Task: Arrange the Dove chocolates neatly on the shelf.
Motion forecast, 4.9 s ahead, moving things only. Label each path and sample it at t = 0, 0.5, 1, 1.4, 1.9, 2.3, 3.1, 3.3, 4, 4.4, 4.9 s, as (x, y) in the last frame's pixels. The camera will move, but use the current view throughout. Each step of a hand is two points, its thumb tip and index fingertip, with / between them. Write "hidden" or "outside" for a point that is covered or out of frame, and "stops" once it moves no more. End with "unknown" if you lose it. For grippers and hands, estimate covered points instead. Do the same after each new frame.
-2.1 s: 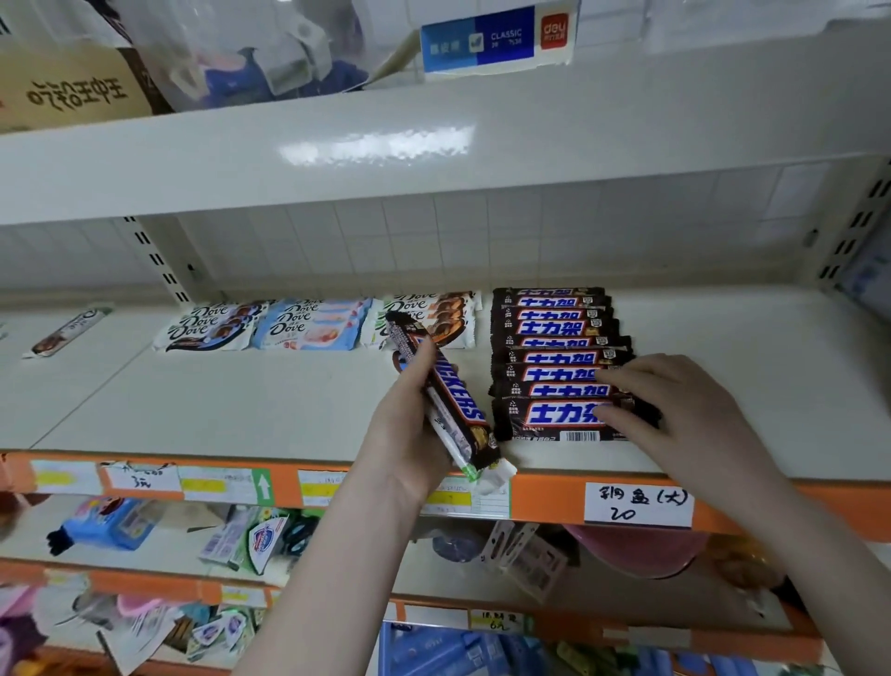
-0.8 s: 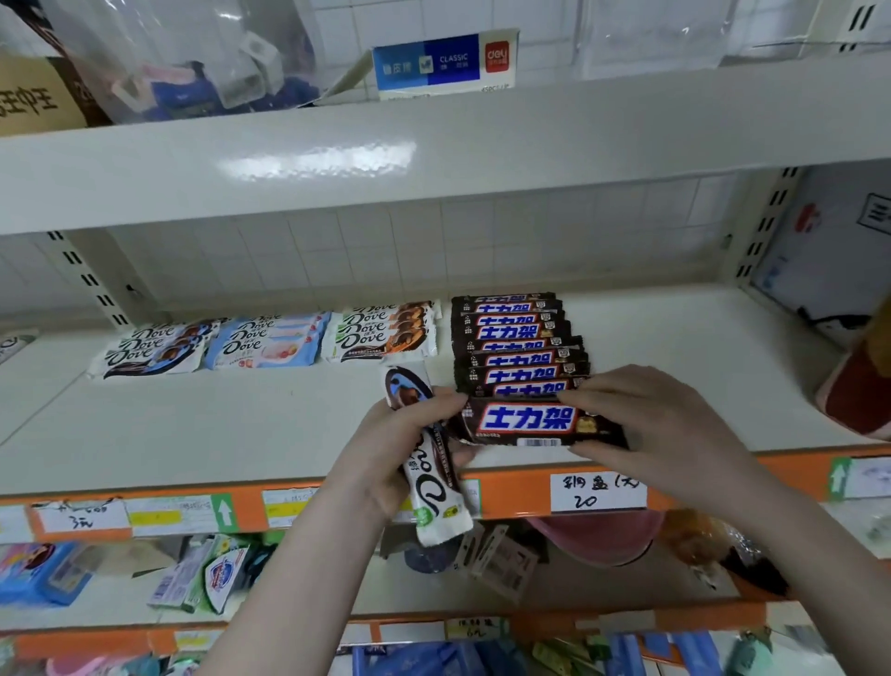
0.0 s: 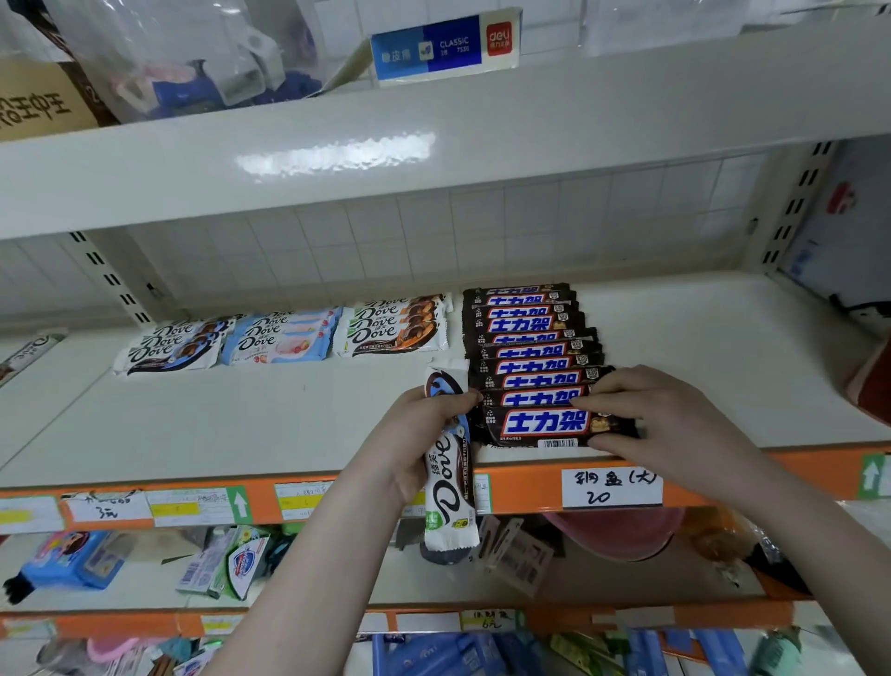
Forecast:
Snickers bar: (548, 425) (549, 420) (576, 425) (576, 425) hidden hidden hidden hidden hidden hidden hidden
white and blue Dove bar: (448, 460) (451, 457) (373, 426) (238, 402) (162, 405) (162, 403) (202, 366) (200, 366) (213, 367) stops
left hand: (481, 401)/(488, 400) (476, 390)/(486, 395) (333, 366)/(355, 361) (195, 374)/(205, 353) (104, 418)/(118, 403) (72, 423)/(95, 404) (131, 361)/(124, 347) (130, 363)/(127, 349) outside outside outside
right hand: (587, 436)/(564, 393) (584, 433)/(566, 392) (455, 425)/(443, 395) (241, 434)/(226, 408) (148, 361)/(145, 337) (158, 383)/(165, 381) (199, 358)/(214, 353) (199, 359)/(208, 367) (20, 397)/(52, 379) outside outside

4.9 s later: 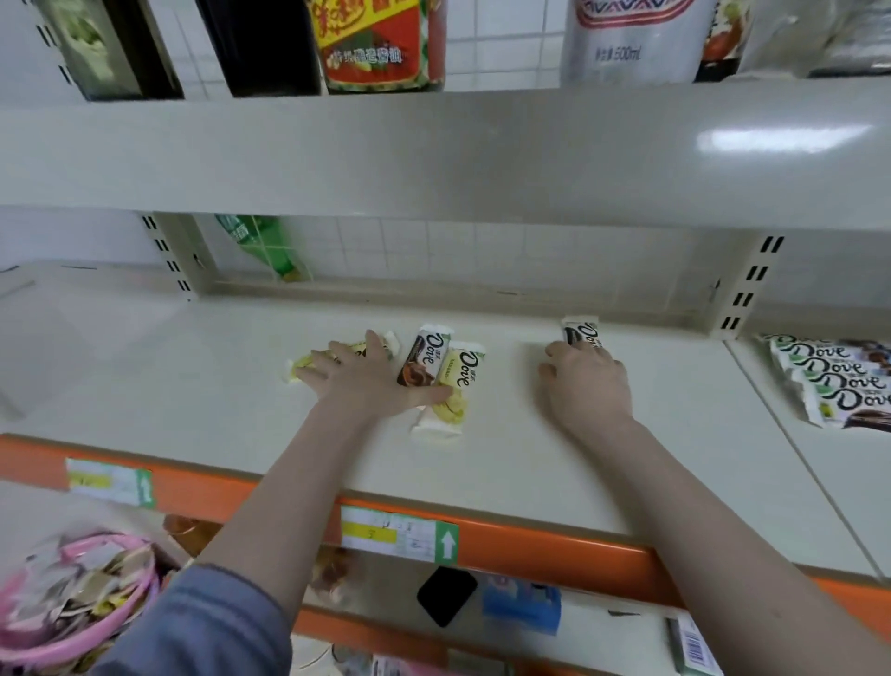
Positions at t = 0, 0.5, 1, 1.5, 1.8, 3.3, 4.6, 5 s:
white and brown Dove bar: (581, 344) (574, 347) (560, 376) (570, 382) (567, 377) (639, 404) outside outside
white and brown Dove bar: (423, 358) (423, 358) (421, 368) (442, 353) (458, 363) (541, 412) outside outside
yellow Dove bar: (452, 387) (452, 387) (452, 387) (461, 388) (481, 397) (530, 448) outside outside
yellow Dove bar: (341, 357) (376, 356) (392, 357) (426, 352) hidden hidden outside outside
left hand: (451, 388)/(368, 328) (419, 371)/(351, 356) (411, 353)/(392, 364) (484, 378)/(432, 353) (505, 390)/(457, 375) (542, 432)/(526, 401) outside outside
right hand: (549, 363)/(554, 353) (583, 363)/(576, 340) (554, 392)/(573, 374) (581, 402)/(589, 366) (581, 406)/(579, 385) (649, 421)/(656, 400) outside outside

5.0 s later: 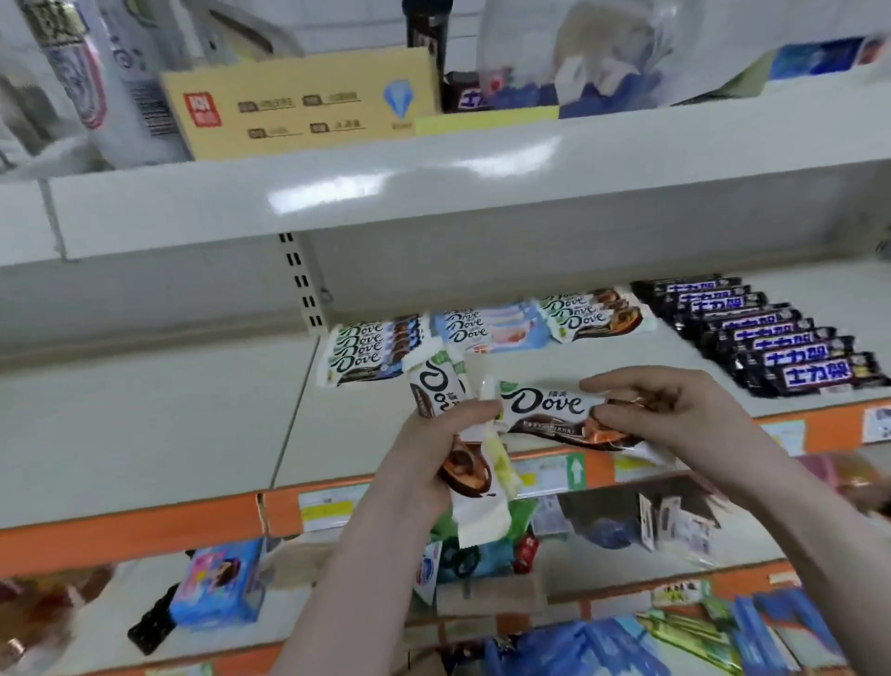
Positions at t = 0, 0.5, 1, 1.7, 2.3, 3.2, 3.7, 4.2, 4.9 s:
white and brown Dove bar: (574, 417) (625, 355) (622, 336) (607, 332) stops
white and brown Dove bar: (458, 446) (531, 387) (578, 386) (568, 390) (572, 388) (552, 383) (585, 374) (768, 350) (786, 333)
yellow Dove bar: (497, 453) (567, 383) (616, 369) (604, 369) (610, 368) (628, 329) (667, 320) (835, 295) (809, 276)
yellow Dove bar: (476, 467) (548, 403) hidden hidden hidden (571, 376) (606, 378) (799, 355) (816, 339)
left hand: (508, 410)/(497, 406) (570, 350)/(556, 357) (589, 346)/(594, 351) (576, 351)/(582, 356) (582, 350)/(585, 354) (567, 341)/(570, 341) (611, 333)/(608, 337) (781, 316)/(794, 322) (801, 296)/(803, 301)
right hand: (593, 414)/(581, 387) (638, 387)/(623, 337) (642, 346)/(627, 316) (621, 343)/(610, 315) (621, 334)/(604, 313) (644, 318)/(634, 322) (668, 352)/(650, 301) (857, 322)/(841, 283) (830, 285)/(807, 273)

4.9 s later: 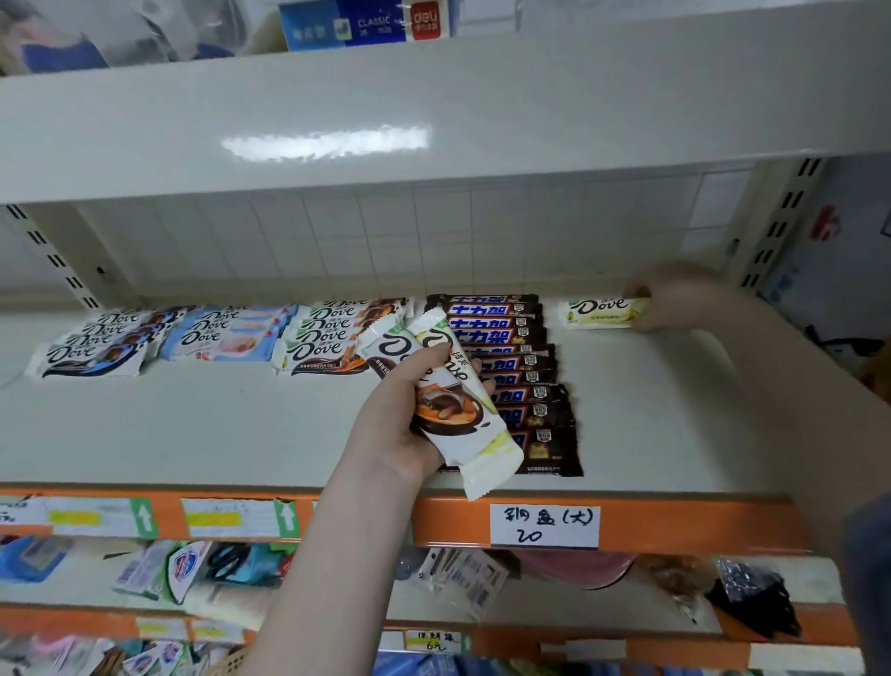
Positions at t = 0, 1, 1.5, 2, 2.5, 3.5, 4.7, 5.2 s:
white and brown Dove bar: (433, 392) (437, 389) (423, 382) (472, 362) (464, 378) (489, 375) (461, 375) (421, 379)
yellow Dove bar: (471, 404) (470, 401) (459, 390) (505, 364) (549, 349) (615, 334) (608, 320) (611, 315)
left hand: (463, 348)/(473, 353) (462, 346)/(474, 351) (449, 336)/(460, 332) (491, 313)/(503, 315) (492, 329)/(492, 325) (511, 329)/(520, 334) (480, 328)/(487, 328) (406, 290)/(467, 332)
right hand: (641, 326)/(625, 307) (613, 321)/(594, 294) (612, 304)/(603, 280) (546, 367)/(530, 365) (603, 336)/(576, 319) (642, 347)/(632, 309) (634, 322)/(614, 298) (565, 333)/(555, 297)

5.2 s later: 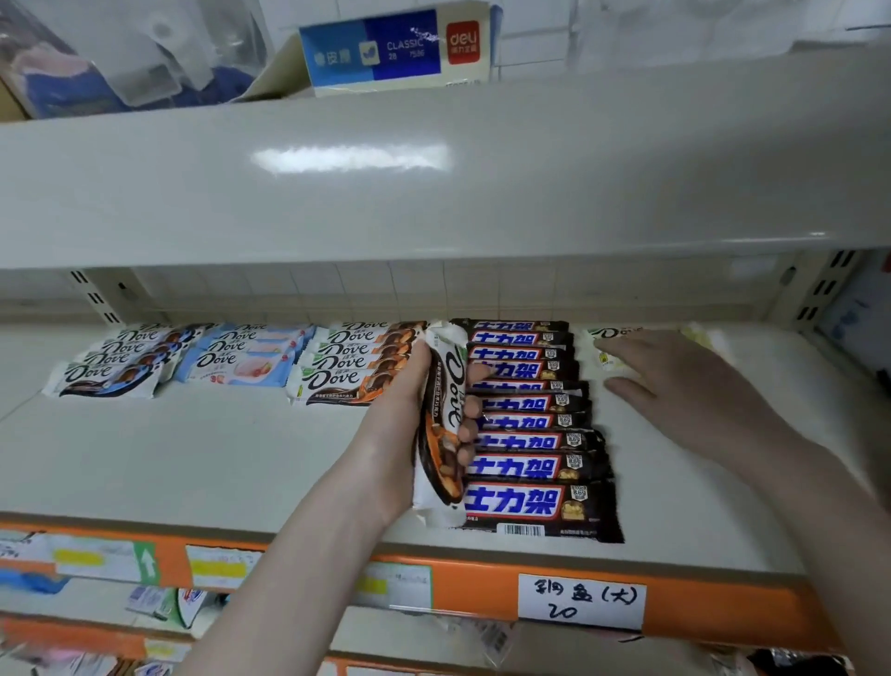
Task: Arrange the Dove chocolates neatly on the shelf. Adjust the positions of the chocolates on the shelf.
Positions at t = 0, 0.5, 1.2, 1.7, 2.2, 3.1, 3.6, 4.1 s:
white and brown Dove bar: (444, 424) (244, 423) (182, 454) (292, 414) (304, 404) (306, 400) (311, 402) (321, 404)
left hand: (431, 327)/(496, 373) (258, 342)/(316, 363) (217, 443)/(205, 425) (290, 414)/(308, 386) (301, 409)/(315, 369) (298, 404)/(319, 365) (296, 418)/(299, 366) (293, 425)/(293, 386)
right hand: (602, 372)/(591, 331) (303, 441)/(314, 403) (239, 490)/(262, 427) (358, 416)/(348, 392) (359, 402)/(365, 376) (371, 420)/(384, 373) (375, 418)/(380, 371) (405, 435)/(401, 390)

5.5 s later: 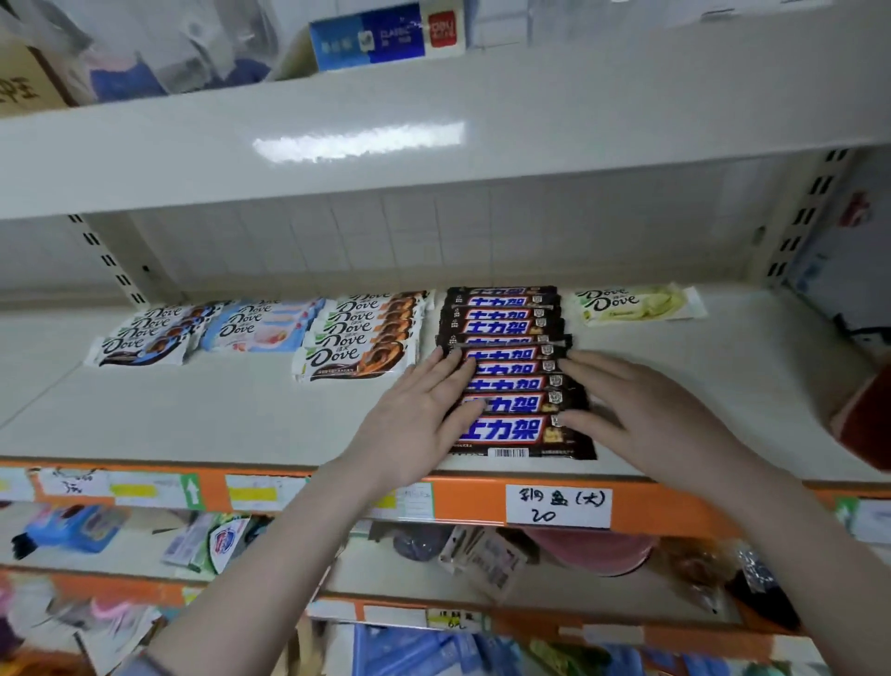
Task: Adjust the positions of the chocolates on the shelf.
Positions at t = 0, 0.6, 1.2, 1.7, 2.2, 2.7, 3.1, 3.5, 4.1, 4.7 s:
left hand: (482, 403)/(473, 352) (497, 386)/(483, 335) (498, 374)/(481, 327) (498, 376)/(481, 328) (503, 336)/(485, 299) (510, 343)/(492, 307) (513, 339)/(492, 302) (504, 342)/(482, 302) (367, 370)/(343, 331) (155, 365)/(150, 326)
right hand: (553, 411)/(548, 347) (539, 378)/(538, 336) (518, 347)/(522, 308) (518, 324)/(512, 311) (558, 325)/(564, 315) (617, 312)/(618, 298) (617, 303)/(604, 288) (615, 304)/(607, 286) (442, 339)/(451, 321) (228, 340)/(243, 320)

